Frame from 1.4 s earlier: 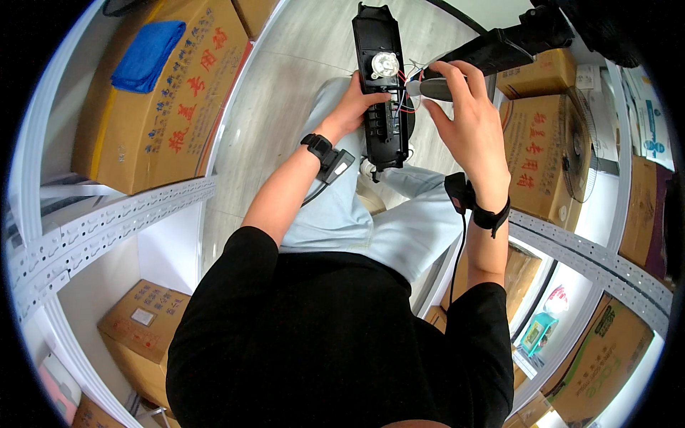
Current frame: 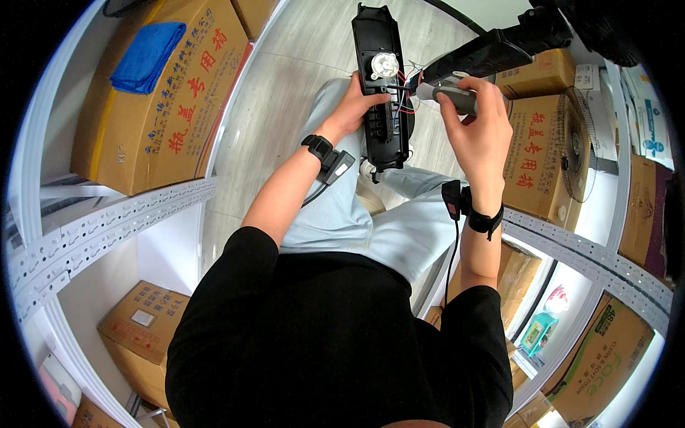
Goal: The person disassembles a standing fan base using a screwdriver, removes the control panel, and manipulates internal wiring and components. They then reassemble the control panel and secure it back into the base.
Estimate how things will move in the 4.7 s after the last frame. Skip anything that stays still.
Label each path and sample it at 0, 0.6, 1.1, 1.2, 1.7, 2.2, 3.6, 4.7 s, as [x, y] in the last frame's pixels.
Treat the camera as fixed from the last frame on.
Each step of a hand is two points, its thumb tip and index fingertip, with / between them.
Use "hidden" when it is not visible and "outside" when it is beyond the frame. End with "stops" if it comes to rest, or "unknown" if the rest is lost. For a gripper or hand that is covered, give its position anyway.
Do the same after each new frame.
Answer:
gray-handled screwdriver: [442, 95] [455, 101] [479, 105] [486, 112] [397, 89] [398, 88] [442, 115] [426, 86]
left hand: [390, 98]/[372, 68] [389, 96]/[390, 78] [384, 87]/[389, 83] [382, 84]/[389, 83] [381, 85]/[388, 86] [379, 86]/[390, 89] [385, 86]/[375, 77] [388, 87]/[377, 78]
right hand: [443, 97]/[461, 86] [465, 98]/[484, 97] [481, 95]/[505, 94] [477, 100]/[501, 95] [387, 91]/[392, 81] [386, 92]/[395, 83] [442, 119]/[460, 110] [421, 90]/[445, 79]

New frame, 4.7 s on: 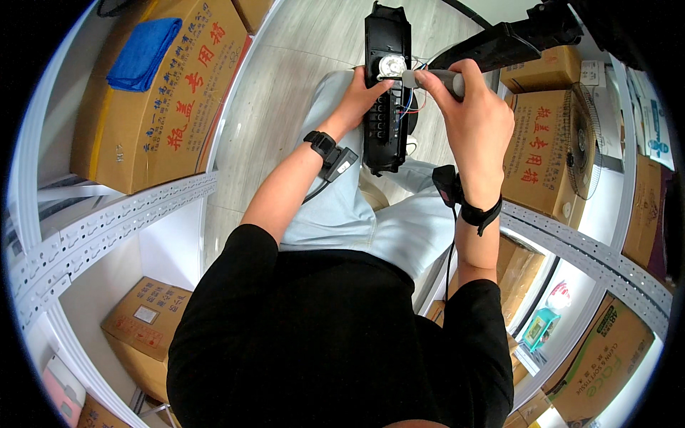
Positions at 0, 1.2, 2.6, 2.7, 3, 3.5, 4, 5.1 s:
gray-handled screwdriver: [431, 80] [427, 70] [431, 76] [431, 75] [439, 79] [457, 86] [483, 101] [442, 55]
left hand: [390, 80]/[379, 71] [393, 79]/[383, 73] [393, 80]/[381, 73] [393, 80]/[382, 73] [392, 81]/[379, 69] [387, 77]/[389, 73] [383, 75]/[388, 76] [385, 76]/[394, 77]
right hand: [425, 85]/[451, 73] [432, 80]/[433, 52] [429, 81]/[437, 52] [431, 82]/[438, 52] [448, 86]/[463, 62] [465, 91]/[489, 76] [467, 85]/[480, 83] [423, 53]/[434, 46]

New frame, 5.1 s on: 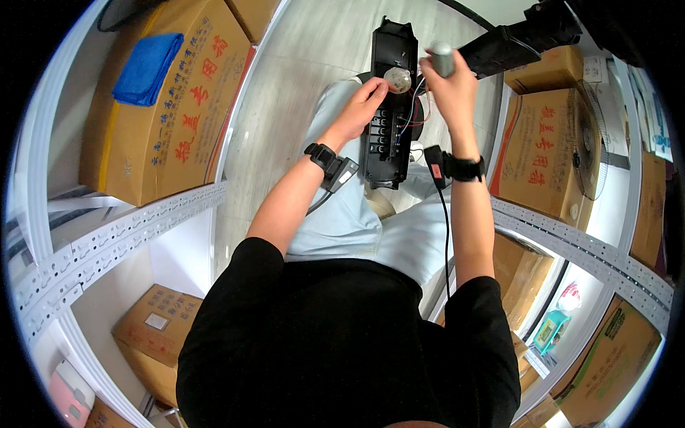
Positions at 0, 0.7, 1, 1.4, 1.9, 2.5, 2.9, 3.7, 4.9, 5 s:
gray-handled screwdriver: [441, 62] [479, 102] [465, 98] [461, 93] [463, 92] [458, 91] [452, 77] [446, 75] [450, 75] [450, 71]
left hand: [386, 86]/[395, 86] [389, 87]/[383, 78] stops
right hand: [422, 61]/[433, 53] [465, 96]/[481, 92] [448, 92]/[464, 87] [443, 86]/[460, 84] [447, 82]/[462, 83] [434, 78]/[476, 72] [440, 71]/[472, 70] [434, 75]/[453, 56] [461, 84]/[465, 60] [450, 79]/[458, 55]

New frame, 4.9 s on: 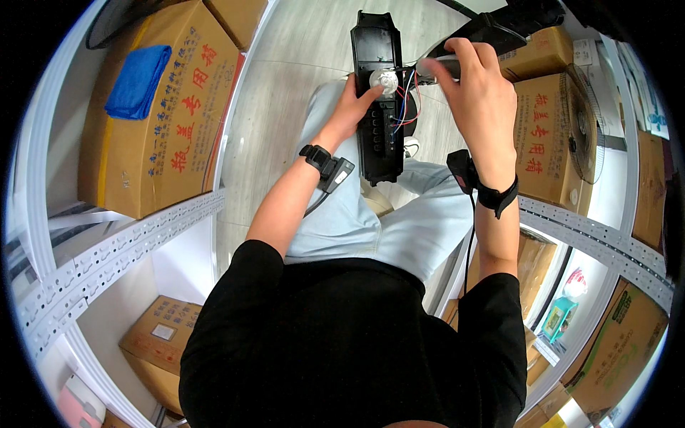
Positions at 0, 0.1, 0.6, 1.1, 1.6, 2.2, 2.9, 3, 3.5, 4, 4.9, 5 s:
gray-handled screwdriver: [438, 67] [437, 63] [442, 70] [441, 66] [445, 73] [460, 87] [451, 97] [459, 98] [416, 90] [390, 70] [401, 102] [386, 96]
left hand: [382, 87]/[374, 74] [382, 86]/[375, 74] [382, 87]/[374, 73] [383, 87]/[375, 73] [381, 86]/[373, 73] [380, 86]/[354, 54] [374, 83]/[377, 79] [374, 83]/[378, 80] [373, 82]/[378, 81] [375, 85]/[380, 82] [369, 82]/[370, 70] [369, 82]/[368, 70]
right hand: [450, 76]/[452, 51] [438, 71]/[444, 47] [444, 70]/[453, 47] [438, 72]/[451, 47] [440, 71]/[455, 56] [470, 89]/[487, 85] [461, 99]/[480, 94] [469, 96]/[493, 91] [402, 96]/[407, 74] [381, 76]/[386, 58] [389, 104]/[396, 87] [380, 102]/[384, 75]

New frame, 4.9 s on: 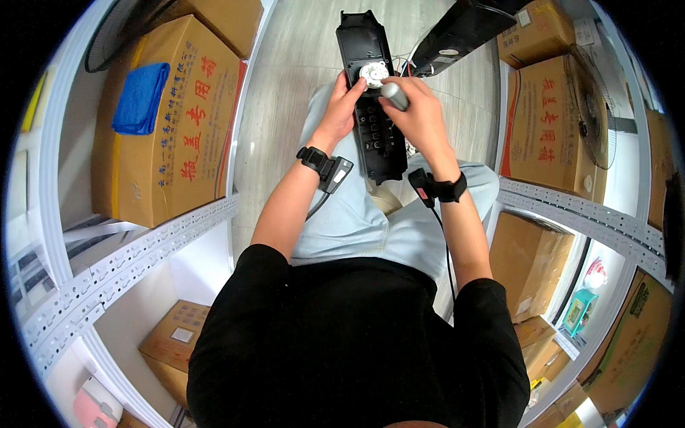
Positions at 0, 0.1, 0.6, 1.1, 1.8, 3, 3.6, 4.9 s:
black plastic control panel cover: [372, 100] [371, 99] [368, 99] [364, 96] [353, 97] stops
gray-handled screwdriver: [395, 96] [380, 92] [403, 79] [425, 84] [383, 60] [384, 133] [406, 122] [394, 104]
white round timer mechanism: [374, 74] [372, 73] [386, 76] [408, 71] hidden hidden hidden hidden
black wired push-button switch block: [384, 127] [382, 129] [379, 126] [377, 123] [370, 122] [377, 117] [385, 114] [381, 99]
left hand: [363, 79]/[364, 67] [363, 80]/[361, 67] [353, 77]/[358, 68] [350, 76]/[351, 65] [334, 76]/[340, 70] [336, 74]/[340, 67] [336, 74]/[339, 68] [327, 73]/[336, 66]
right hand: [383, 100]/[388, 81] [374, 98]/[375, 71] [382, 87]/[394, 58] [406, 86]/[422, 63] [388, 64]/[384, 48] [374, 139]/[388, 128] [391, 129]/[399, 116] [383, 111]/[385, 97]

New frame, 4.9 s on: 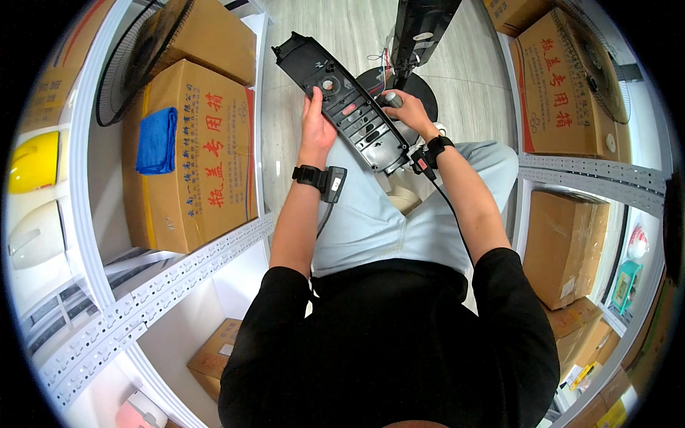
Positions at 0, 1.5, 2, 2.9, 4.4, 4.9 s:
black plastic control panel cover: [341, 103] [354, 101] [352, 100] [354, 80] [349, 95] [348, 95]
gray-handled screwdriver: [394, 101] [414, 96] [430, 95] [420, 112] [408, 132] [408, 131]
black wired push-button switch block: [380, 98] [382, 76] stops
left hand: [314, 87]/[322, 78] [324, 82]/[341, 75] [315, 82]/[344, 76] [314, 46]/[290, 25] [320, 59]/[312, 48] [320, 60]/[320, 46]
right hand: [384, 110]/[384, 96] [391, 97]/[401, 82] [406, 96]/[419, 86] [393, 116]/[390, 92] [384, 135]/[384, 112] [382, 136]/[382, 112]

